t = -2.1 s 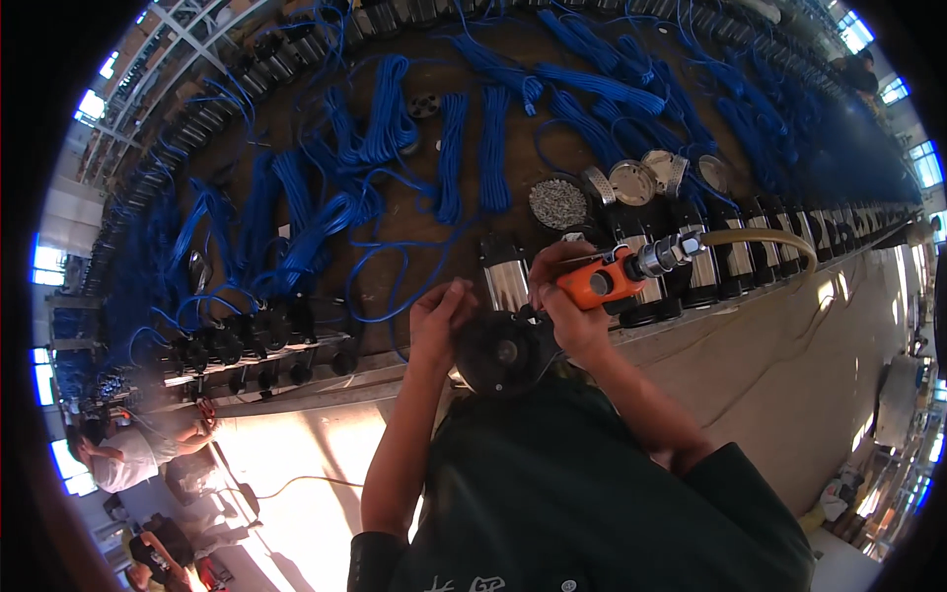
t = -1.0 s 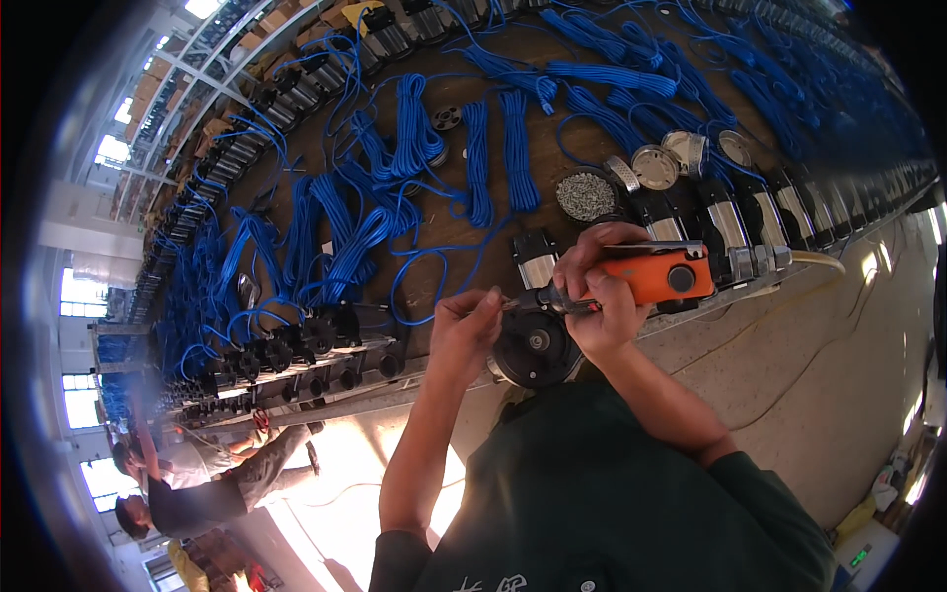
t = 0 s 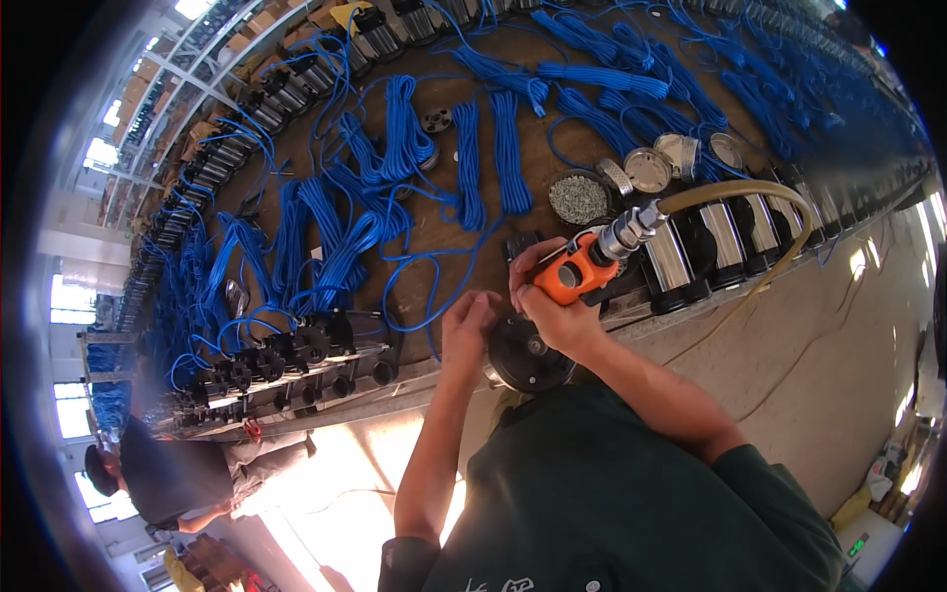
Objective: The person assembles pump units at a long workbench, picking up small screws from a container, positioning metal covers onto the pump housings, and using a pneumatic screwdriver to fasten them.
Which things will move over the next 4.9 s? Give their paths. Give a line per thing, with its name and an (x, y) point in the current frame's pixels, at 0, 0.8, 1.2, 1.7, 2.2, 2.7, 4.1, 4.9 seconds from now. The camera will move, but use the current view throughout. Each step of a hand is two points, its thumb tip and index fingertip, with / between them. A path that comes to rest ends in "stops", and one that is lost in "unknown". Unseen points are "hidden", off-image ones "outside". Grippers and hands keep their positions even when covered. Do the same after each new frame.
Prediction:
orange pneumatic screwdriver: (577, 271) (683, 299) (709, 310) (679, 349) (640, 352) (676, 349) (570, 311) (677, 336)
handful of small screws: hidden (496, 338) (524, 338) (523, 351) (521, 362) (520, 372) hidden (484, 353)
left hand: (479, 296)/(496, 296) (467, 332)/(478, 331) (515, 337)/(519, 342) (557, 382)/(564, 358) (449, 336)/(459, 320) (500, 368)/(514, 363) (463, 360)/(461, 343) (463, 357)/(475, 347)
right hand: (521, 288)/(526, 264) (615, 307)/(625, 251) (639, 315)/(664, 266) (628, 351)/(644, 322) (585, 357)/(594, 331) (612, 355)/(630, 309) (512, 337)/(514, 312) (607, 354)/(623, 296)

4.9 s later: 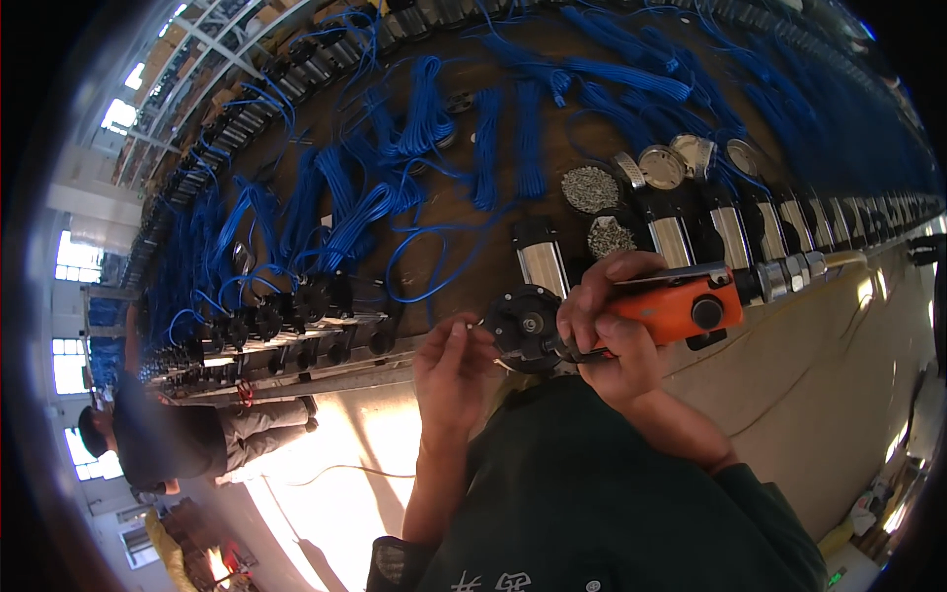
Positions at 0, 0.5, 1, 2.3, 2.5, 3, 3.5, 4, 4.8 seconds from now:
orange pneumatic screwdriver: (673, 309) (713, 316) (714, 316) (722, 335) (730, 349) (761, 320) (726, 292) (730, 305) (713, 291)
round perforated metal cover: (629, 170) (629, 170) (629, 170) (629, 170) (633, 174) (571, 262) (532, 301) (535, 331) (535, 321)
handful of small screws: (479, 323) (532, 331) (552, 334) hidden hidden hidden hidden hidden hidden
left hand: (458, 324)/(472, 316) (515, 324)/(530, 324) (539, 324)/(553, 326) (522, 210)/(517, 198) (612, 173)/(624, 161) (544, 247)/(535, 233) (531, 337)/(530, 298) (561, 359)/(533, 307) (469, 487)/(464, 489)
right hand: (601, 322)/(621, 263) (648, 318)/(672, 267) (651, 321)/(673, 280) (672, 323)/(691, 292) (688, 334)/(713, 312) (731, 306)/(740, 290) (690, 293)/(698, 270) (699, 303)/(705, 284) (696, 286)/(697, 266)

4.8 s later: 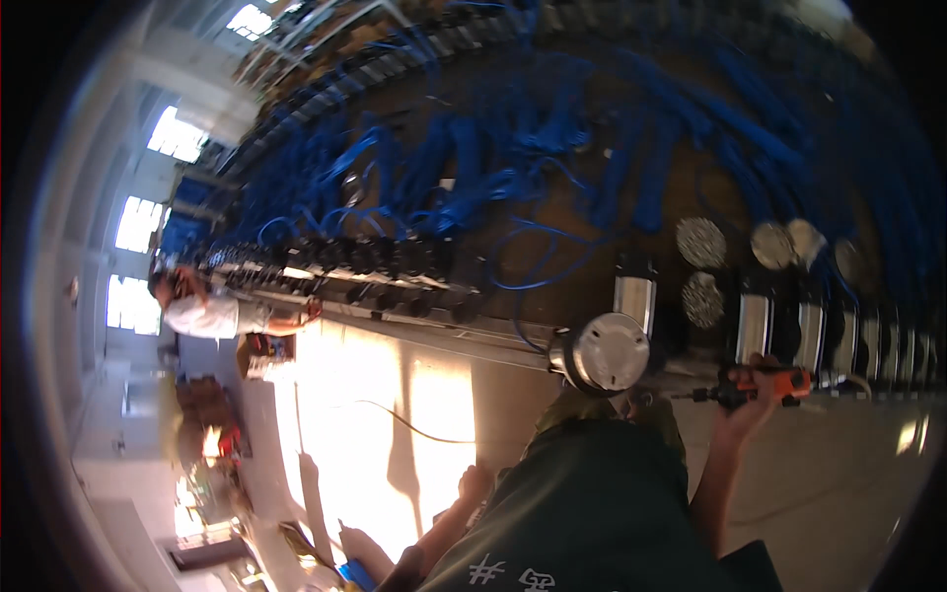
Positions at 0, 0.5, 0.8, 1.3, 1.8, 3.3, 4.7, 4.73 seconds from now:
orange pneumatic screwdriver: (772, 383) (773, 351) (763, 350) (762, 359) (761, 353) (766, 459) (841, 405) (845, 405)
left hand: (486, 469)/(481, 469) (483, 498)/(480, 500) (478, 492)/(475, 495) (484, 478)/(482, 481) (482, 482)/(480, 486) (693, 301)/(703, 300) (714, 275)/(719, 269) (712, 277)/(716, 272)
right hand: (759, 373)/(768, 354) (754, 353)/(751, 340) (739, 356)/(738, 343) (735, 359)/(742, 346) (734, 354)/(741, 341) (751, 447)/(762, 437) (824, 380)/(838, 366) (826, 377)/(842, 364)

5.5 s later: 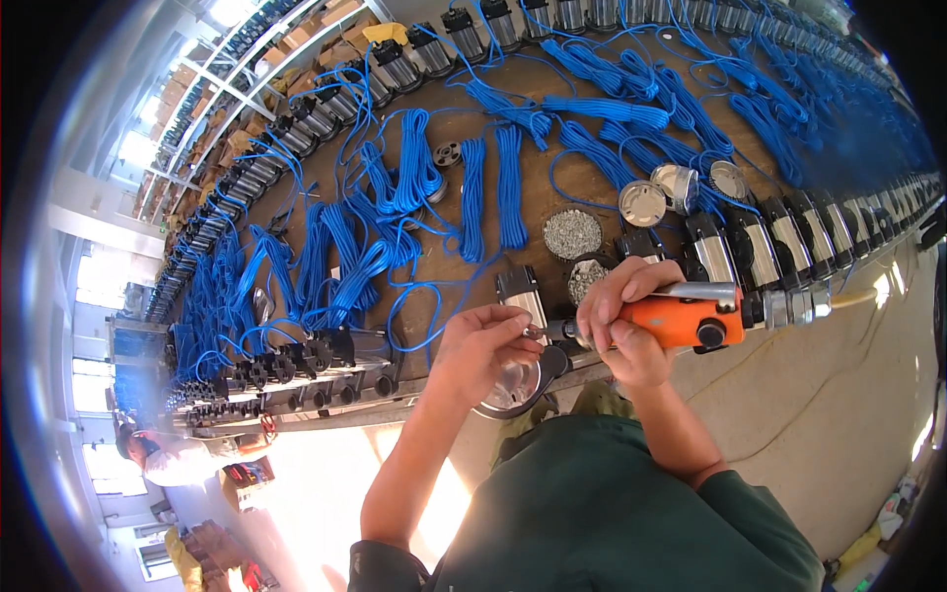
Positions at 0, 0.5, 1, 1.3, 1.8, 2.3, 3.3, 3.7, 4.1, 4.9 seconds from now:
orange pneumatic screwdriver: (681, 321) (642, 314) (604, 302) (573, 298) (584, 313) (586, 310) (573, 355) (547, 334) (524, 332) (620, 352)
left hand: (520, 314)/(524, 314) (519, 362)/(531, 344) (492, 367)/(474, 346) (500, 391)/(465, 361) (499, 390)/(469, 361) (462, 390)/(450, 370) (465, 374)/(481, 377) (453, 354)/(466, 349) (441, 356)/(448, 354) (497, 389)/(504, 385)
right hand: (615, 323)/(638, 287) (587, 322)/(607, 291) (554, 322)/(563, 291) (531, 321)/(529, 295) (538, 333)/(539, 305) (540, 327)/(539, 299) (521, 363)/(534, 326) (501, 343)/(508, 312) (482, 344)/(483, 320) (576, 362)/(586, 320)

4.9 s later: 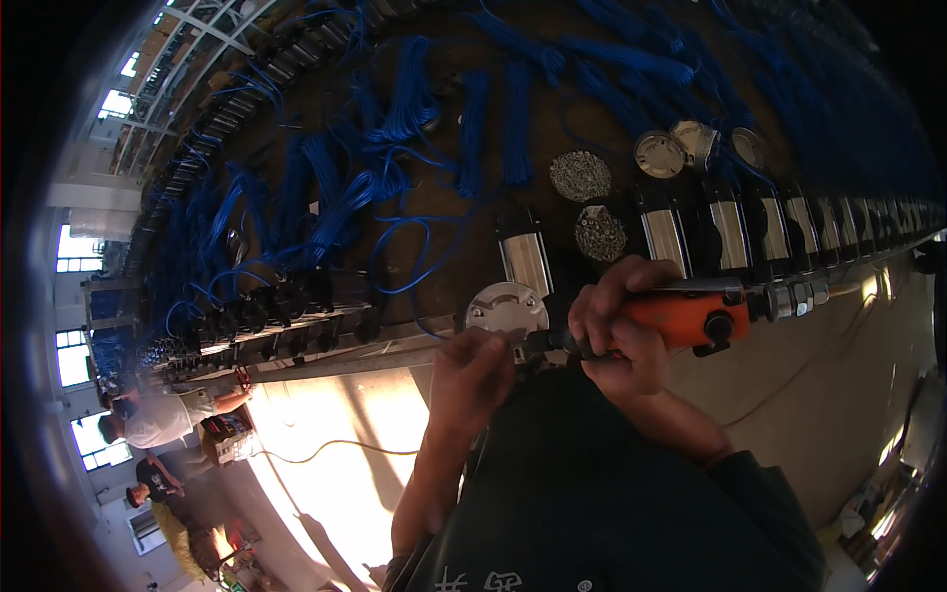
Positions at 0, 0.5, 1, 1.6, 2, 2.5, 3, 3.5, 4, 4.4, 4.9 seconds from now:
orange pneumatic screwdriver: (684, 318) (650, 322) (620, 331) (755, 250) (720, 248) (718, 236) stops
steel and black pump unit: (506, 329) (503, 329) (507, 331) (533, 330) (529, 328) (358, 333) (368, 274) (356, 273) stops
steel and black pump unit: (524, 256) (524, 256) (524, 256) (524, 256) (524, 256) (524, 256) (524, 256) (509, 258) (604, 357) (653, 321) (650, 319)
round perforated metal cover: (506, 317) (508, 321) (512, 322) (515, 324) (519, 324) (414, 398) hidden hidden hidden hidden hidden
left hand: (501, 343)/(510, 338) (524, 381)/(487, 326) (536, 360)/(469, 298) (537, 362)/(523, 290) (525, 361)/(533, 295) (444, 409)/(345, 374) (432, 309)/(442, 312) (462, 320)/(480, 326) (459, 322)/(476, 335) (537, 309)/(547, 314) (543, 278)/(524, 279)
right hand: (614, 322)/(631, 273) (586, 331)/(599, 295) (553, 345)/(560, 314) (723, 241)/(724, 220) (717, 245)/(720, 238) (449, 252)/(433, 266) (401, 306)/(403, 240) (509, 321)/(510, 302) (681, 318)/(662, 320) (702, 287)/(696, 290) (698, 300)/(692, 285)

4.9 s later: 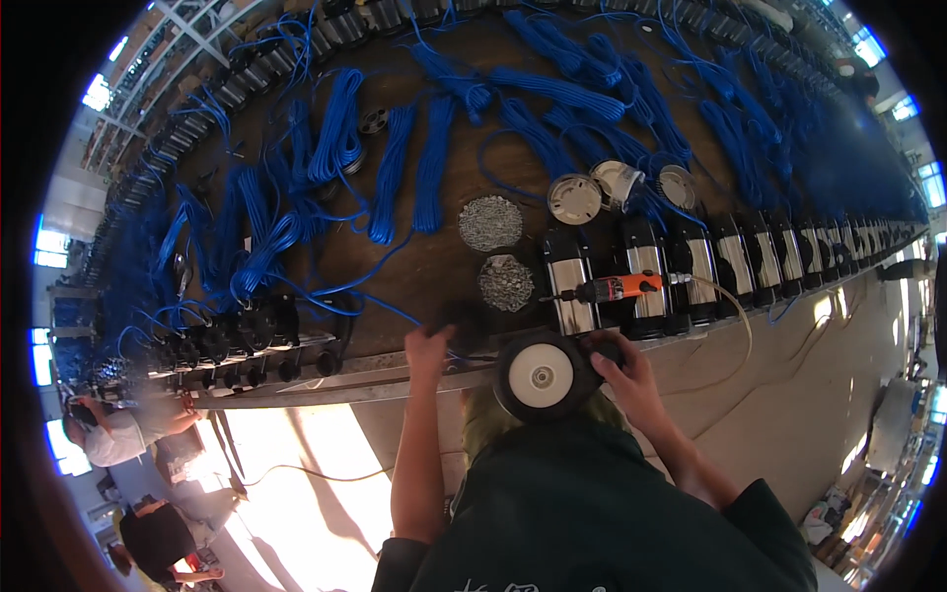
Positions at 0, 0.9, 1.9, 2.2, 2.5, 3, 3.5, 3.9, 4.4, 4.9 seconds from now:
orange pneumatic screwdriver: (624, 286) (624, 286) (624, 286) (624, 286) (624, 286) (624, 286) (624, 286) (624, 286) (635, 284) (755, 321)
steel and black pump unit: (543, 376) (576, 374) (544, 372) (532, 377) stops
black pump cover plate: (463, 326) (565, 373) (533, 374) (521, 381) stops
handful of small screws: hidden hidden hidden hidden hidden hidden hidden hidden (488, 203) (461, 224)
left hand: (448, 327)/(433, 326) (586, 415)/(568, 359) (554, 403)/(508, 362) (545, 417)/(494, 377) (559, 409)/(507, 359) (555, 397)/(507, 362) (555, 396)/(507, 361) (515, 381)/(469, 346) (487, 224)/(495, 212) (450, 213)/(466, 214)
right hand: (596, 357)/(593, 340) (608, 354)/(606, 335) (589, 351)/(584, 329) (592, 347)/(585, 325) (591, 348)/(585, 326) (590, 349)/(587, 328) (595, 348)/(588, 329) (615, 330)/(609, 318) (615, 273)/(616, 284) (751, 312)/(740, 280)

